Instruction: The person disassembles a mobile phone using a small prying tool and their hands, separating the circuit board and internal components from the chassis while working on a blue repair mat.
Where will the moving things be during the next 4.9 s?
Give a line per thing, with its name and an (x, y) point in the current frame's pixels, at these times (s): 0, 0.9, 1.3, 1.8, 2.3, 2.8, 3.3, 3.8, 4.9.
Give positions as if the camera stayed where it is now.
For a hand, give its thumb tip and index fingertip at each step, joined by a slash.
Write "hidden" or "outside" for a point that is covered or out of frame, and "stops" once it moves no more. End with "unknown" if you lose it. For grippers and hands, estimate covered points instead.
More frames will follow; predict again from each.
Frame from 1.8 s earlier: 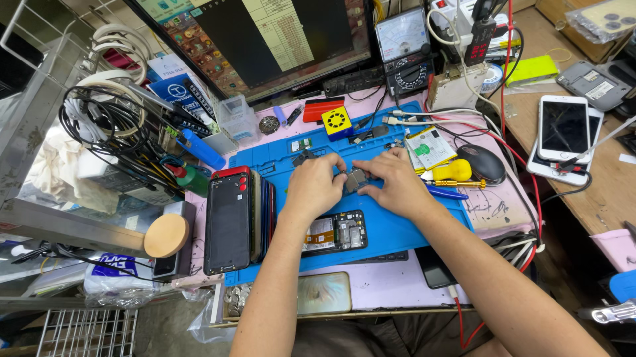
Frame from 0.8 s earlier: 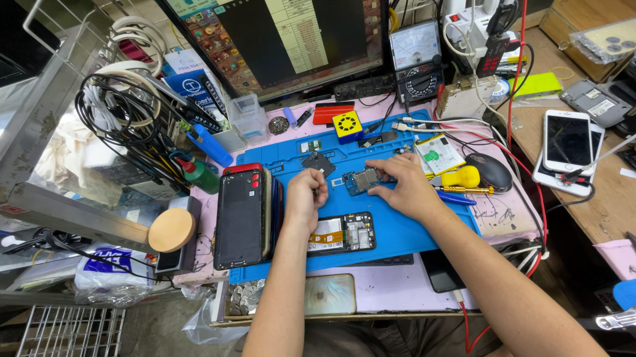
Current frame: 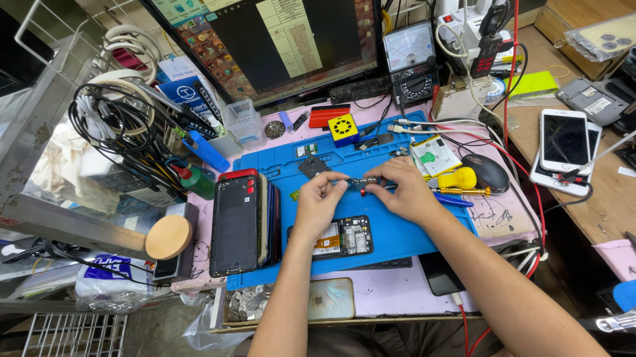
phone circuit board: (364, 182) (364, 186) (363, 185) (365, 188) (366, 188) (376, 170) (382, 163) (391, 158) (389, 158)
red-capped precision screwdriver: (370, 191) (370, 191) (370, 191) (370, 191) (370, 191) (370, 191) (379, 183) (361, 148) (380, 171)
left hand: (346, 185)/(349, 180) (359, 202)/(352, 193) (359, 203)/(352, 194) (360, 205)/(353, 198) (358, 205)/(351, 200) (327, 191)/(326, 189) (371, 192)/(366, 183) (340, 164)/(337, 163) (327, 190)/(331, 190)
right hand: (368, 191)/(367, 174) (377, 192)/(372, 191) (378, 191)/(372, 191) (376, 194)/(371, 194) (378, 192)/(373, 191) (382, 176)/(385, 170) (385, 170)/(391, 163) (388, 164)/(397, 157) (388, 164)/(395, 159)

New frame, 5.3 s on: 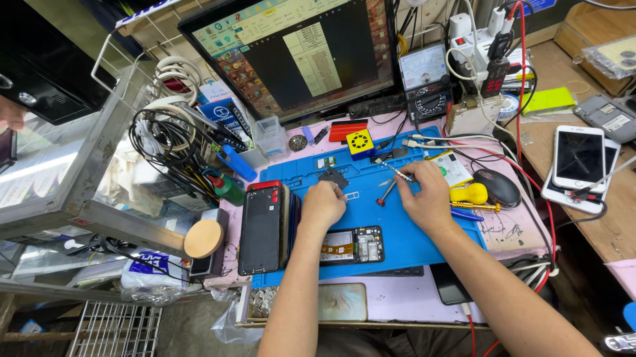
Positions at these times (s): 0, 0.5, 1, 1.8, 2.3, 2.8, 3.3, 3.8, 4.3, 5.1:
red-capped precision screwdriver: (389, 190) (389, 190) (389, 190) (375, 156) (375, 155) (373, 161) stops
left hand: (345, 199)/(342, 198) (335, 189)/(328, 195) (344, 172)/(340, 171) (357, 161)/(353, 153) (364, 169)/(352, 156) (383, 185)/(376, 182) (345, 186)/(344, 185) (351, 198)/(349, 192) (356, 189)/(354, 188) (358, 215)/(351, 216)

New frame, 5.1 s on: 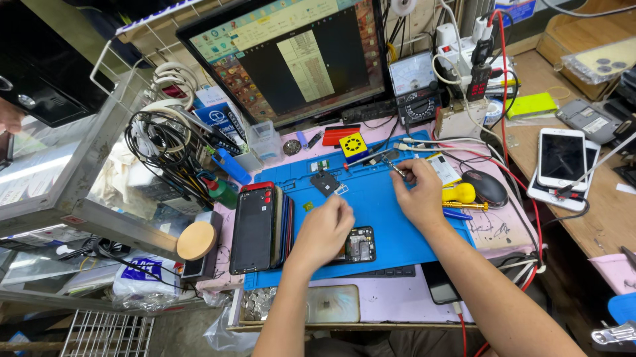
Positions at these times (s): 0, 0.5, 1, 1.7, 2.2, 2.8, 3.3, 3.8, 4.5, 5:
phone circuit board: (399, 172) (396, 171) (399, 170) (429, 154) (425, 161) (413, 158) (405, 162) (383, 186) (382, 211) (380, 213)
opened phone chassis with orange ribbon cable: (350, 246) (342, 247) (344, 249) (395, 153) (358, 145) (361, 138) (356, 148) stops
left hand: (350, 213)/(344, 215) (343, 279)/(335, 231) (352, 279)/(327, 249) (421, 140)/(382, 143) (379, 143)/(344, 132) (378, 144)/(341, 131) (347, 158)/(371, 173) (328, 208)/(350, 204) (340, 217)/(341, 200) (336, 210)/(343, 203)
right hand: (393, 174)/(400, 169) (393, 175)/(400, 169) (395, 172)/(403, 168) (426, 160)/(439, 156) (418, 162)/(430, 159) (412, 165)/(423, 157) (402, 169)/(416, 156) (381, 189)/(387, 179) (391, 216)/(389, 199) (390, 216)/(388, 202)

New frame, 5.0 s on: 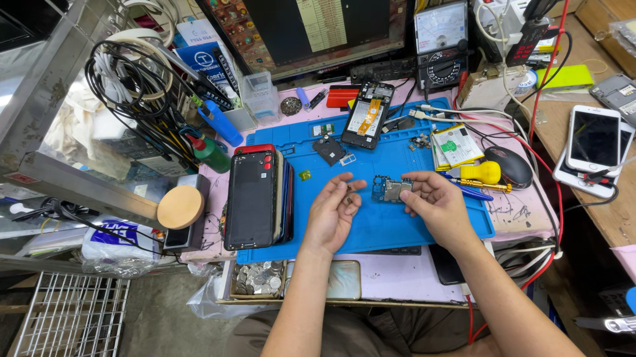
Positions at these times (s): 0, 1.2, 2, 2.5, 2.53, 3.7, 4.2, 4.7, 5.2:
phone circuit board: (392, 190) (393, 189) (395, 195) (395, 196) (396, 197) (385, 197) (375, 197) (362, 187) (366, 188)
left hand: (342, 184)/(350, 176) (348, 192)/(354, 188) (385, 145)/(391, 142) (414, 137)/(419, 140) (416, 136)/(420, 140) (381, 222)/(368, 178) (373, 218)/(366, 180) (361, 203)/(350, 170) (364, 209)/(354, 175)
right hand: (404, 195)/(402, 179) (404, 193)/(402, 177) (405, 196)/(403, 180) (403, 197)/(402, 182) (403, 197)/(402, 182) (399, 198)/(400, 180) (390, 206)/(392, 184) (412, 189)/(411, 177) (457, 188)/(456, 175)

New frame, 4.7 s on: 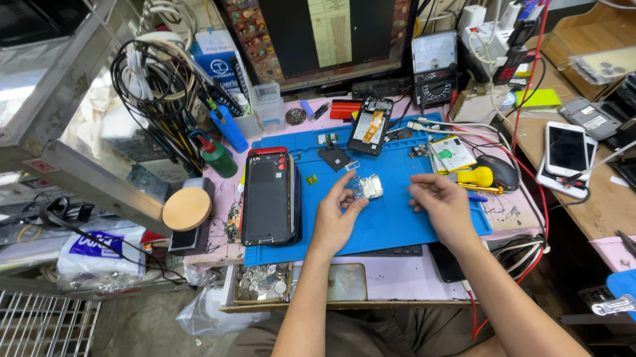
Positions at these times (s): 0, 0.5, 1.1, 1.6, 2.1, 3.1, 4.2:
left hand: (368, 202)/(356, 172) (370, 208)/(360, 177) (375, 212)/(366, 178) (378, 218)/(371, 180) (377, 216)/(372, 183) (360, 194)/(363, 184) (364, 196)/(358, 182)
right hand: (413, 189)/(411, 178) (454, 185)/(453, 175) (377, 203)/(374, 179) (378, 208)/(379, 184) (383, 202)/(380, 188) (385, 195)/(382, 189) (463, 312)/(468, 304)

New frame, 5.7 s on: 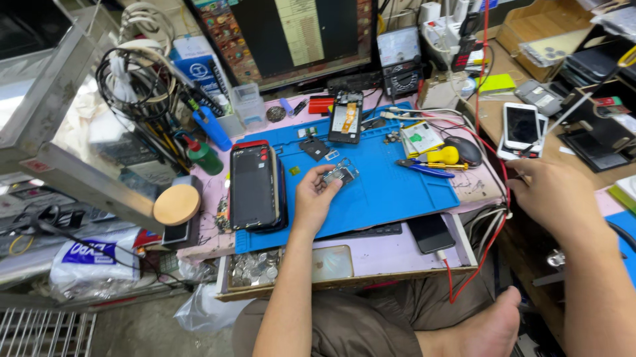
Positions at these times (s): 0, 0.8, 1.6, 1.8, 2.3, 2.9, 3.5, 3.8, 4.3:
phone circuit board: (340, 175) (358, 193) (358, 189) (357, 191) (352, 190) (349, 187) (336, 171) (338, 168) (356, 181)
opened phone chassis with orange ribbon cable: (346, 117) (346, 117) (356, 99) (342, 111) (334, 116) (334, 114) stops
left hand: (341, 183)/(335, 168) (356, 196)/(358, 186) (354, 193)/(355, 182) (353, 194)/(355, 182) (348, 193)/(349, 182) (347, 189)/(347, 180) (332, 175)/(328, 159) (341, 182)/(330, 158) (357, 196)/(350, 168)
right hand: (511, 184)/(511, 166) (360, 135)/(363, 144) (378, 119)/(375, 116) (365, 127)/(362, 124) (355, 127)/(351, 125) (357, 130)/(358, 123) (357, 141)/(356, 137) (359, 161)/(355, 152) (367, 194)/(362, 164)

